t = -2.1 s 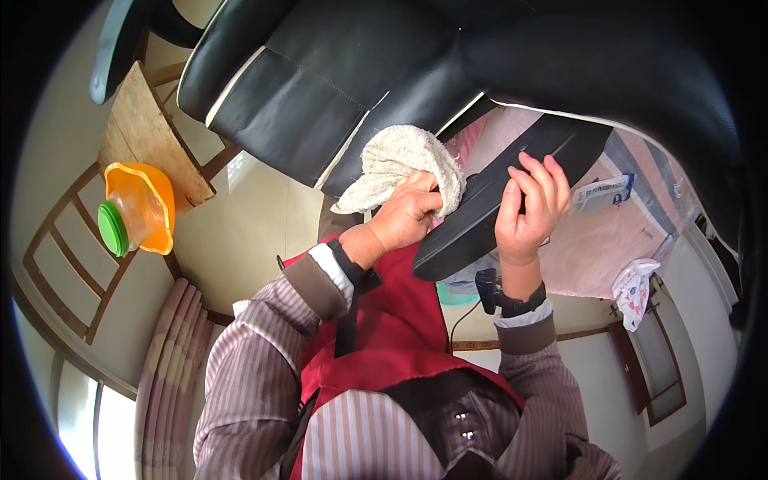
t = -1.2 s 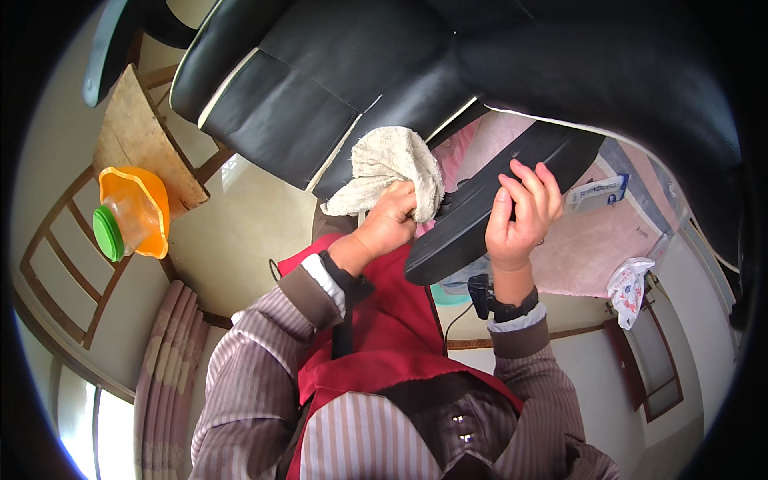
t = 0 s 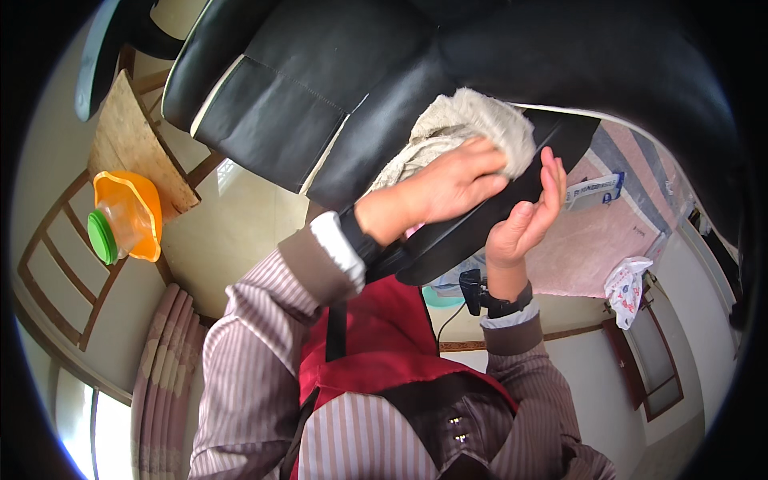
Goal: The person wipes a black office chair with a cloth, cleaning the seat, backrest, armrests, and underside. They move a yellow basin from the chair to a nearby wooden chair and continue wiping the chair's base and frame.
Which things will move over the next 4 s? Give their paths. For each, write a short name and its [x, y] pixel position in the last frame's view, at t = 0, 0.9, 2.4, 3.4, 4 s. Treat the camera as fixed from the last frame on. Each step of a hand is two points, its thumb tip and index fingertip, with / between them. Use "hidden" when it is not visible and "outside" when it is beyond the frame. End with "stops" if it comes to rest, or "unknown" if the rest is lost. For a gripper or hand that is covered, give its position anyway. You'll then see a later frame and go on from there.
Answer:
beige cleaning cloth: [466, 130] [458, 281] [445, 217] [533, 29] hidden
black office chair: [426, 66] [426, 66] outside hidden hidden
left hand: [503, 188]/[503, 174] [430, 274]/[450, 244] [391, 231]/[390, 201] unknown
right hand: [522, 200]/[546, 167] [508, 290]/[512, 238] [447, 248]/[445, 230] [530, 36]/[526, 25] unknown

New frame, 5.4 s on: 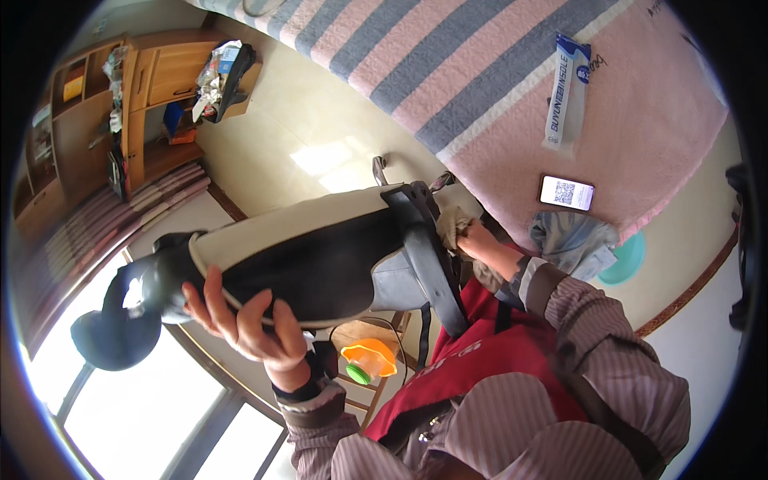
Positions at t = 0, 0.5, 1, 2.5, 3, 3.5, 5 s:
beige cleaning cloth: [454, 228] [415, 191] [459, 259] [282, 241] [354, 253] [418, 222] [279, 215]
black office chair: [318, 258] [315, 261] [310, 270] [201, 302] [273, 299] [310, 319] [289, 316]
left hand: [272, 305]/[265, 296] [305, 358]/[295, 345] [324, 379]/[311, 372] [347, 344]/[344, 334] [393, 397]/[392, 386] [417, 427]/[425, 422] [421, 387]/[431, 380]
right hand: [448, 237]/[448, 234] [421, 194]/[417, 187] [480, 244]/[464, 243] [323, 325]/[298, 299] [377, 276]/[345, 244] [424, 243]/[407, 238] [279, 238]/[269, 234]

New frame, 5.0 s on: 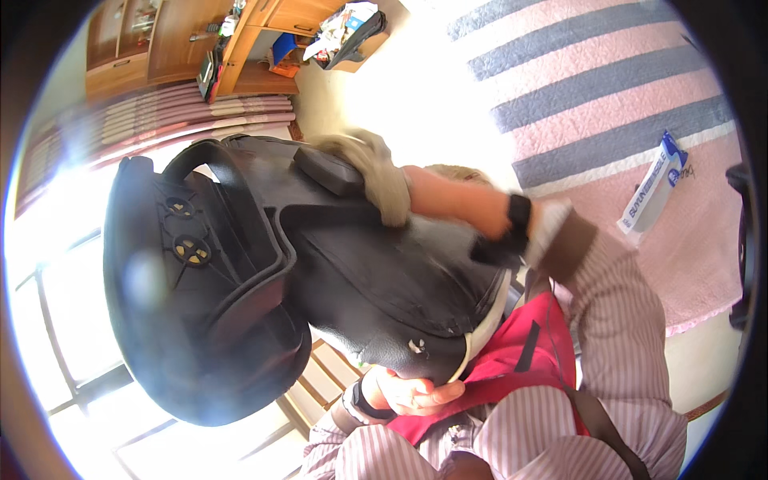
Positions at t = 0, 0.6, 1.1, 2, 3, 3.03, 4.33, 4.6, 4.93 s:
beige cleaning cloth: [378, 175] [409, 214] [455, 221] [353, 229] [379, 309] [379, 306] [329, 193] [320, 250] [328, 262]
black office chair: [342, 270] [338, 264] [333, 284] [278, 262] [345, 259] [345, 259] [406, 186] [394, 212] [384, 223]
left hand: [431, 387]/[445, 384] [444, 413]/[443, 386] [423, 425]/[431, 418] [444, 374]/[451, 375] [400, 359]/[353, 298] [403, 349]/[357, 296] [335, 202]/[334, 195] [332, 229]/[320, 223] [330, 247]/[320, 241]
right hand: [369, 195]/[359, 188] [427, 260]/[421, 239] [469, 223]/[474, 217] [374, 236]/[361, 218] [386, 300]/[380, 282] [384, 302]/[377, 286] [494, 292]/[492, 283] [475, 257]/[470, 248] [476, 245]/[464, 220]

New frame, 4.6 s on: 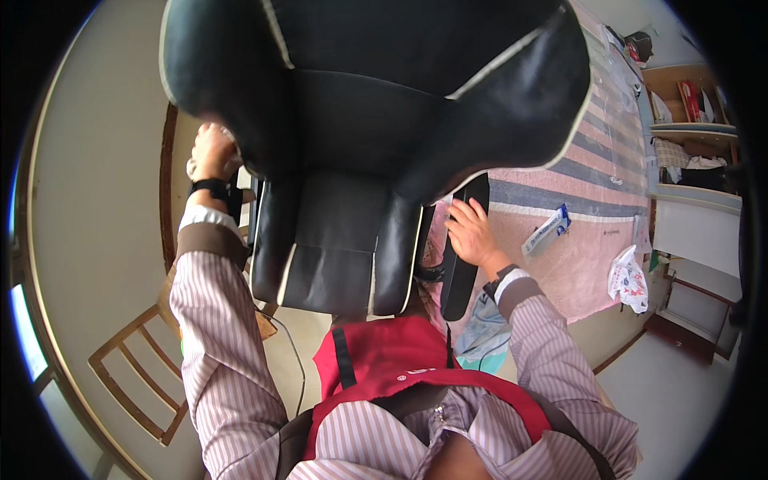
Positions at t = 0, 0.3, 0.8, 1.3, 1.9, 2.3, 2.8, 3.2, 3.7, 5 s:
beige cleaning cloth: [197, 164] [197, 189] [200, 224] [204, 200] [211, 270] [200, 235] [219, 276] [230, 314] [170, 279] [222, 271]
black office chair: [354, 156] [322, 163] [325, 149] [324, 148] [321, 152] [325, 149] [252, 216] [166, 369] [176, 342] [177, 348]
left hand: [236, 140]/[220, 125] [204, 170]/[190, 156] [184, 204]/[175, 198] [220, 212]/[210, 198] [212, 271]/[208, 264] [218, 238]/[215, 229] [235, 282]/[231, 274] [228, 314]/[216, 299] [183, 278]/[165, 266] [237, 282]/[225, 264]
right hand: [452, 234]/[449, 224] [452, 223]/[461, 195] [469, 190]/[468, 162] [480, 171]/[477, 144] [477, 148]/[472, 120] [479, 145]/[474, 111] [379, 122]/[372, 107] [72, 370]/[44, 339] [75, 324]/[47, 285] [72, 302]/[42, 274]

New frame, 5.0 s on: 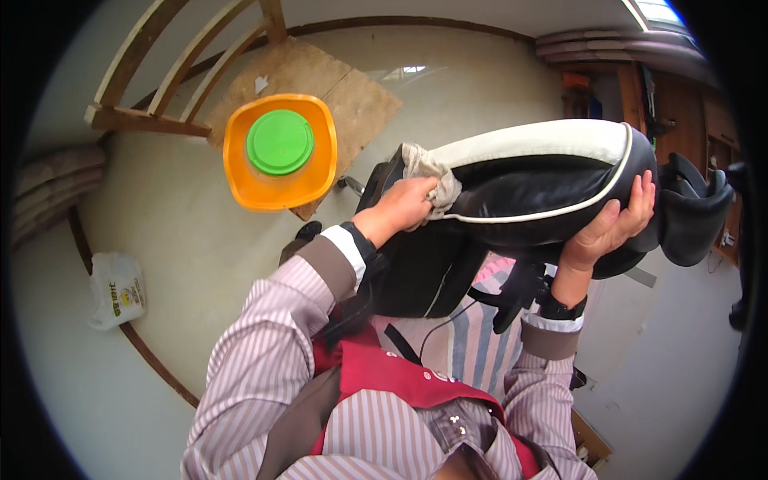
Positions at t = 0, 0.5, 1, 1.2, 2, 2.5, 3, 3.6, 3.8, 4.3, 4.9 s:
beige cleaning cloth: [432, 180] [414, 143] [399, 175] [404, 172] [420, 142] [348, 236] [363, 302] [521, 301] [544, 286] [533, 210] [538, 195]
black office chair: [492, 222] [494, 220] [501, 220] [494, 222] [466, 223] [470, 227] [503, 228] [503, 204] [456, 170] [424, 148] [416, 140]
left hand: [426, 199]/[440, 184] [391, 165]/[397, 152] [411, 210]/[418, 204] [403, 191]/[407, 184] [422, 154]/[415, 135] [357, 231]/[365, 231] [364, 284]/[374, 275] [548, 257]/[566, 247] [584, 124]/[613, 76] [568, 105]/[574, 37] [576, 111]/[575, 40]
right hand: [615, 200]/[638, 174] [613, 197]/[637, 169] [617, 188]/[640, 166] [617, 182]/[638, 163] [617, 195]/[637, 169] [619, 189]/[639, 167] [570, 194]/[599, 175] [530, 303]/[534, 295] [555, 281]/[555, 279] [519, 219]/[516, 215] [531, 207]/[529, 194]

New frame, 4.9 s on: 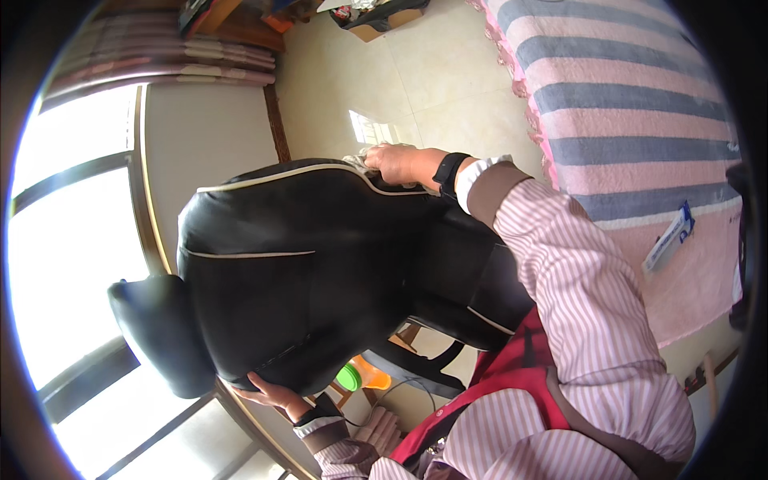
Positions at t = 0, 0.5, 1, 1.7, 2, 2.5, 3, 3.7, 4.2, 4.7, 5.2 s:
beige cleaning cloth: [364, 160] [493, 174] [580, 336] [579, 352] [590, 367] [587, 358] [586, 357] [574, 349] [547, 281] [499, 313] [443, 264]
black office chair: [360, 276] [353, 338] [372, 358] [398, 275] [393, 262] [411, 235] [456, 166] [476, 141] [473, 129] stops
left hand: [246, 373]/[229, 381] [246, 362]/[225, 374] [265, 350]/[234, 354] [443, 366]/[423, 357] [447, 349]/[431, 349] [430, 334]/[413, 334] [412, 268]/[385, 267] [384, 230]/[351, 224] [430, 293]/[422, 287] [492, 287]/[494, 268] [404, 302]/[405, 294]
right hand: [381, 169]/[368, 171] [512, 181]/[494, 168] [587, 328]/[587, 317] [592, 353]/[594, 344] [607, 374]/[608, 367] [598, 358]/[601, 345] [598, 361]/[602, 347] [587, 348]/[591, 336] [571, 286]/[564, 270] [509, 340]/[488, 323] [484, 265]/[481, 241]

